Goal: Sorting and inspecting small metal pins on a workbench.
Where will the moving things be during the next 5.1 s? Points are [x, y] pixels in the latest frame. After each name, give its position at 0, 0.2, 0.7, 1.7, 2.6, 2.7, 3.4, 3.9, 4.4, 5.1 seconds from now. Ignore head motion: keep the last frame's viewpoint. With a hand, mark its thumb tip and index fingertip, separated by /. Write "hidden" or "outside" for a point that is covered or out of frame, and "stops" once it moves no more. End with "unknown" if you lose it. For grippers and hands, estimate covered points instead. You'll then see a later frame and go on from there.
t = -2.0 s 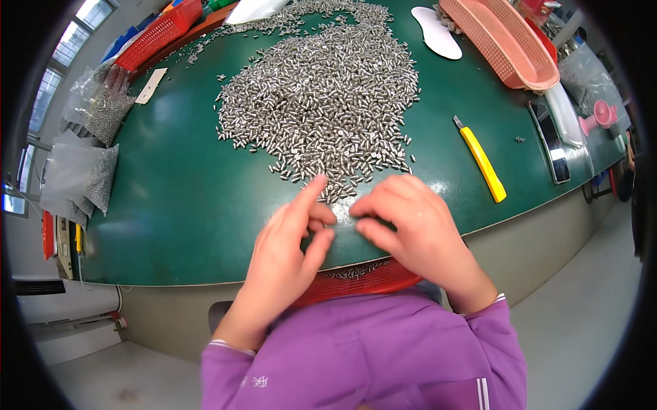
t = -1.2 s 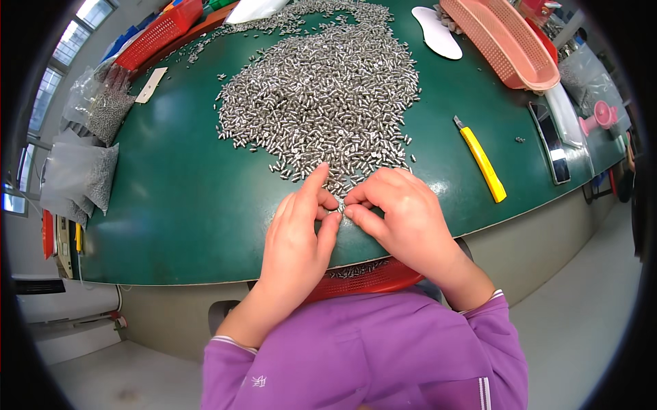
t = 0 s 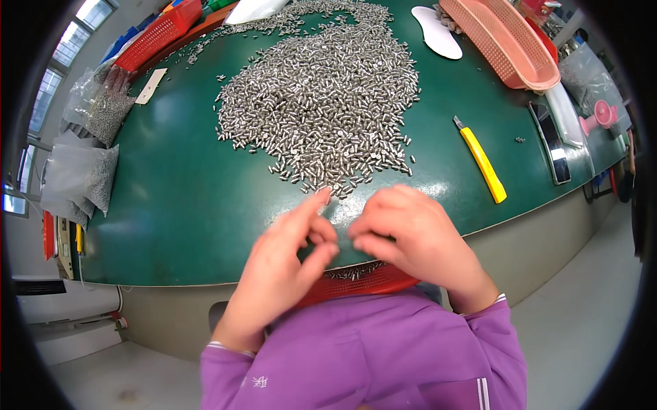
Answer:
left hand: [327, 251]/[327, 191] [320, 211]/[315, 156] [323, 227]/[326, 174] [327, 226]/[313, 172] [326, 226]/[322, 173] [326, 225]/[325, 172] [327, 228]/[317, 176] [327, 227]/[320, 174] [329, 230]/[325, 178] [329, 260]/[337, 201]
right hand: [362, 241]/[359, 233] [351, 209]/[350, 198] [356, 227]/[352, 220] [350, 225]/[358, 222] [352, 223]/[359, 219] [353, 221]/[360, 217] [350, 223]/[354, 218] [350, 221]/[357, 217] [357, 228]/[366, 226] [364, 259]/[364, 244]

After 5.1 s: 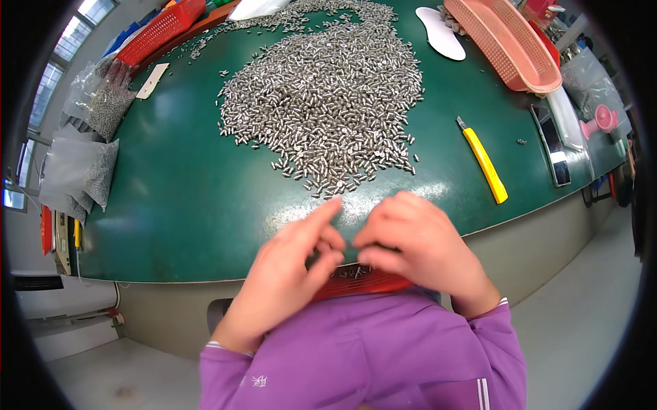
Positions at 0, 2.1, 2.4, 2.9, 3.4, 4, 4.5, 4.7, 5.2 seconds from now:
left hand: [330, 258]/[339, 199] [330, 225]/[329, 173] [322, 220]/[315, 168] [324, 227]/[327, 179] [324, 225]/[329, 176] [326, 222]/[319, 168] [326, 224]/[319, 170] [326, 226]/[318, 169] [323, 227]/[313, 167]
right hand: [366, 257]/[366, 242] [354, 228]/[356, 216] [350, 217]/[349, 206] [355, 226]/[356, 218] [354, 221]/[360, 214] [347, 223]/[351, 214] [354, 221]/[357, 217] [349, 224]/[351, 216] [349, 223]/[350, 209]

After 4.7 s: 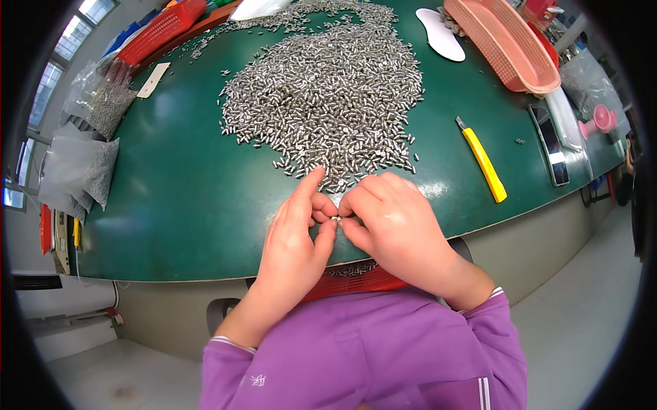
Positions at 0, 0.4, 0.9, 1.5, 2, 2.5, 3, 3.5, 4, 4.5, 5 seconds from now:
bunch of small metal pins: hidden hidden hidden hidden hidden hidden [340, 213] [340, 214] [340, 218] [340, 221] [349, 249]
left hand: [327, 224]/[320, 167] [324, 225]/[315, 165] [326, 221]/[317, 167] [326, 222]/[318, 168] [331, 228]/[325, 174] [314, 212]/[306, 156] [326, 219]/[327, 166] [327, 218]/[323, 165] [330, 220]/[319, 167] [328, 226]/[317, 171] [333, 253]/[341, 198]
right hand: [350, 222]/[352, 214] [350, 221]/[351, 208] [349, 219]/[349, 208] [353, 220]/[350, 208] [352, 229]/[353, 220] [357, 208]/[355, 194] [356, 215]/[355, 207] [353, 220]/[354, 208] [350, 221]/[354, 212] [347, 224]/[353, 214] [362, 245]/[361, 237]

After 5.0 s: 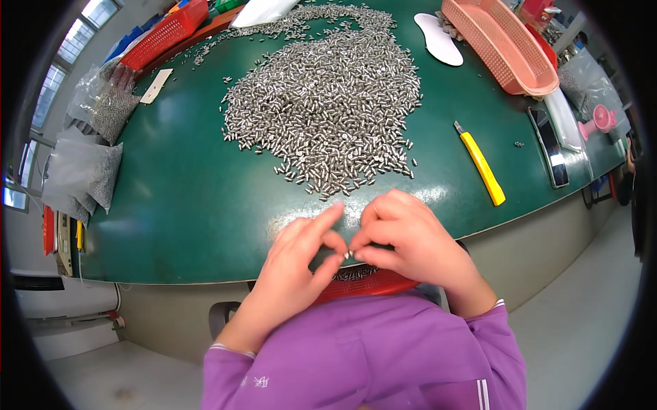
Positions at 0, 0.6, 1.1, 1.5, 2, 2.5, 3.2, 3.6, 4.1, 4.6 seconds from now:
bunch of small metal pins: hidden [335, 208] [343, 219] [345, 229] [344, 228] [342, 225] [342, 231] [344, 230] [342, 227] [346, 242]
left hand: [333, 257]/[340, 203] [323, 215]/[319, 163] [330, 220]/[328, 169] [331, 233]/[337, 184] [331, 230]/[329, 181] [330, 234]/[326, 183] [320, 230]/[329, 179] [332, 233]/[341, 177] [328, 236]/[334, 185] [335, 248]/[343, 202]
right hand: [361, 250]/[360, 242] [351, 210]/[350, 199] [355, 215]/[354, 206] [358, 224]/[355, 217] [357, 227]/[359, 220] [352, 229]/[354, 220] [355, 234]/[355, 226] [354, 236]/[356, 224] [353, 235]/[355, 221] [357, 246]/[359, 237]

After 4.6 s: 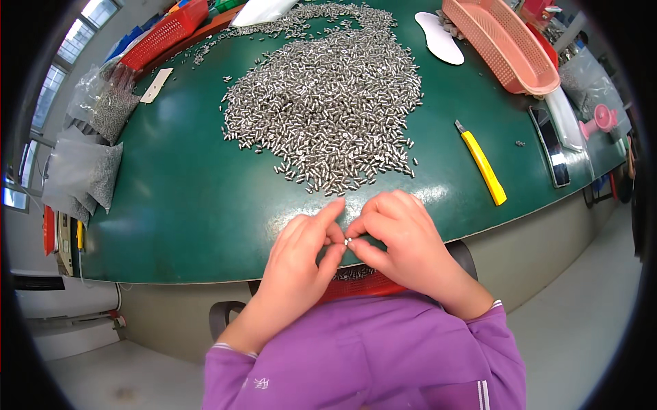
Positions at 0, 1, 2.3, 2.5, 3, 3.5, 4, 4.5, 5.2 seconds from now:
left hand: [335, 247]/[343, 201] [328, 225]/[332, 172] [335, 229]/[330, 174] [334, 228]/[332, 175] [329, 232]/[327, 180] [334, 234]/[336, 183] [334, 236]/[332, 182] [329, 230]/[329, 179] [334, 233]/[335, 180]
right hand: [357, 245]/[359, 236] [358, 221]/[355, 212] [358, 228]/[356, 220] [359, 227]/[358, 221] [358, 233]/[359, 227] [357, 235]/[360, 230] [362, 230]/[357, 217] [366, 226]/[366, 220] [358, 228]/[363, 220]

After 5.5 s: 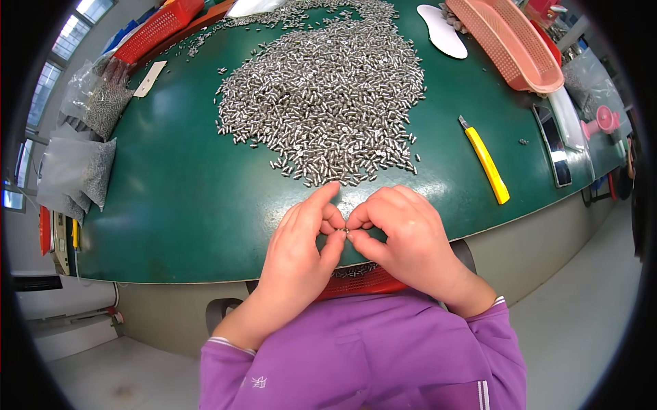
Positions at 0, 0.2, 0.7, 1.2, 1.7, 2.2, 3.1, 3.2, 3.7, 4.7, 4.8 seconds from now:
bunch of small metal pins: [345, 232] [346, 233] [345, 224] [343, 226] [343, 224] [342, 230] [345, 235] [345, 235] [347, 248] hidden hidden
left hand: [337, 236]/[336, 186] [335, 237]/[338, 188] [332, 230]/[337, 183] [330, 231]/[338, 186] [331, 228]/[347, 184] [333, 237]/[343, 186] [335, 243]/[343, 195] [331, 244]/[337, 194] [331, 254]/[339, 205] [338, 224]/[340, 167] [339, 225]/[341, 167]
right hand: [358, 233]/[362, 225] [359, 234]/[364, 226] [358, 230]/[361, 222] [355, 228]/[360, 221] [357, 230]/[365, 222] [358, 234]/[367, 226] [363, 237]/[367, 229] [363, 239]/[366, 227] [353, 255]/[354, 244] [365, 212]/[362, 197] [363, 215]/[362, 201]

